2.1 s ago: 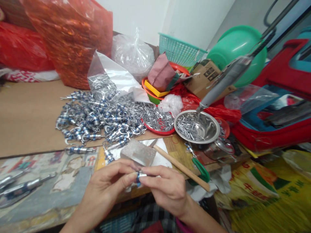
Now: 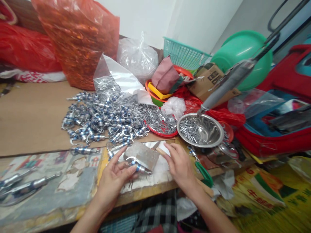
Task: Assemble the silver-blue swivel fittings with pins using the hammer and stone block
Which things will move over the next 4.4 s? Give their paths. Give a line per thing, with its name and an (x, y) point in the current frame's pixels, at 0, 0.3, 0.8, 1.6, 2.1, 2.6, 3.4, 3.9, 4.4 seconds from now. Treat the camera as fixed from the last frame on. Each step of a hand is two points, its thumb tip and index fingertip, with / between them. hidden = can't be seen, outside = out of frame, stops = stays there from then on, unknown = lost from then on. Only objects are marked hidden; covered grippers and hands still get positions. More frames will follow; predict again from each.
wooden-handled hammer: (182, 168) (179, 161) (175, 177) (192, 171) stops
silver-blue swivel fitting: (138, 167) (139, 167) (139, 168) (139, 166) (140, 163) (135, 161) (135, 166) (136, 171) (138, 171)
left hand: (139, 166)/(126, 147) (139, 167)/(126, 147) (139, 166)/(125, 146) (134, 167)/(134, 163) (136, 163)/(136, 162) (135, 163)/(134, 152) (132, 162)/(134, 163) (135, 166)/(136, 169) (135, 169)/(136, 164)
right hand: (166, 157)/(161, 147) (173, 161)/(170, 154) (169, 175)/(156, 161) (156, 122)/(157, 119) (160, 122)/(157, 119) (140, 160)/(138, 162) (148, 170)/(137, 169) (149, 181)/(137, 179) (142, 179)/(138, 175)

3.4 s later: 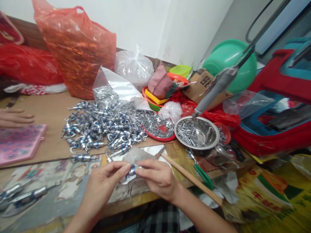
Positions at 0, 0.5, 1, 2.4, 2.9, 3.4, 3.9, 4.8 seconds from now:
wooden-handled hammer: (188, 175) (188, 175) (188, 175) (188, 175) (181, 170) (171, 167) (171, 163) (175, 169)
left hand: (130, 166)/(132, 167) (133, 171)/(134, 174) (133, 174)/(134, 168) (139, 171)/(122, 152) stops
right hand: (145, 174)/(135, 173) (146, 185)/(135, 183) (140, 183)/(136, 180) (131, 168)/(130, 167) (167, 160)/(166, 151) (169, 170)/(155, 158) (165, 163)/(159, 149) (146, 151)/(142, 154)

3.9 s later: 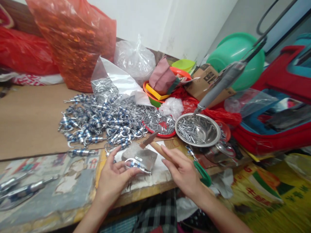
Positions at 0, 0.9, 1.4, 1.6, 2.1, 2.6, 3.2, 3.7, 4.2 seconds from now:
wooden-handled hammer: (173, 159) (176, 166) (176, 166) (176, 166) (174, 162) (171, 173) (177, 164) (178, 169) (178, 169)
silver-blue swivel fitting: (82, 153) (82, 153) (82, 153) (82, 153) (82, 153) (82, 153) (82, 153) (81, 154) (96, 160)
right hand: (165, 160)/(160, 146) (146, 147)/(142, 149) (139, 164)/(135, 166) (139, 165)/(135, 169) (166, 159)/(165, 149) (172, 174)/(159, 161) (175, 166)/(173, 155) (167, 137)/(163, 134) (156, 128)/(155, 128)

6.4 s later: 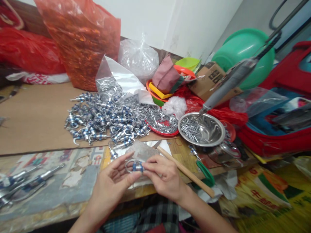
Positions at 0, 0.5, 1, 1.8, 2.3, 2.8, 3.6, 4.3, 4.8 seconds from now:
wooden-handled hammer: (182, 168) (182, 168) (182, 168) (182, 168) (174, 157) (152, 157) (179, 170) (175, 164) (174, 164)
silver-blue swivel fitting: (138, 167) (142, 164) (142, 166) (141, 165) (142, 165) (139, 164) (142, 166) (142, 168) (144, 164)
left hand: (139, 169)/(134, 154) (142, 164)/(136, 150) (141, 164)/(126, 147) (139, 162)/(120, 146) (140, 162)/(121, 146) (140, 163)/(119, 148) (141, 163)/(121, 147) (139, 164)/(137, 163) (140, 161)/(141, 163)
right hand: (145, 174)/(138, 169) (168, 134)/(164, 134) (158, 131)/(156, 129) (152, 150)/(148, 149) (168, 157)/(168, 150) (141, 161)/(142, 153) (175, 172)/(163, 158) (166, 150)/(161, 147) (171, 145)/(167, 146)

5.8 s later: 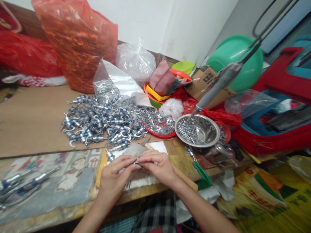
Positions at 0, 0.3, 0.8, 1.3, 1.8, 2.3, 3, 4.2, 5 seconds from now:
wooden-handled hammer: (171, 166) (171, 166) (171, 166) (171, 166) (171, 166) (171, 166) (171, 166) (167, 159) (171, 163)
silver-blue swivel fitting: (138, 164) (140, 166) (139, 172) (137, 172) (137, 169) stops
left hand: (136, 163)/(139, 161) (136, 166)/(136, 165) (134, 172)/(139, 176) (134, 168)/(124, 150) (134, 163)/(126, 147) (134, 167)/(131, 162) (133, 166)/(124, 159) (133, 166)/(123, 156) (133, 165)/(131, 161)
right hand: (140, 162)/(137, 163) (149, 173)/(141, 171) (151, 176)/(140, 176) (149, 177)/(147, 153) (150, 160)/(145, 153) (161, 128)/(157, 128) (153, 125)/(152, 123) (165, 161)/(163, 154) (168, 167)/(166, 156)

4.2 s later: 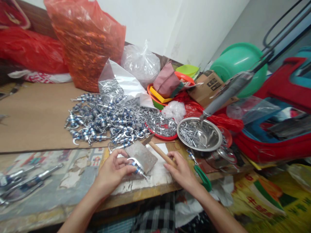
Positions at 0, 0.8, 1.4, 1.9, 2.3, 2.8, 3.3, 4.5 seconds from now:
wooden-handled hammer: (170, 161) (174, 165) stops
left hand: (136, 166)/(126, 156) (136, 166)/(134, 161) (138, 165)/(139, 164) (136, 167)/(135, 153) (136, 168)/(138, 168) (137, 168)/(138, 170) (138, 167)/(130, 150) (137, 165)/(130, 150)
right hand: (167, 163)/(165, 156) (170, 169)/(168, 158) (165, 133)/(161, 131) (143, 155)/(142, 157) (142, 166)/(141, 162) (150, 175)/(140, 175) (146, 159)/(144, 158) (140, 165)/(131, 165)

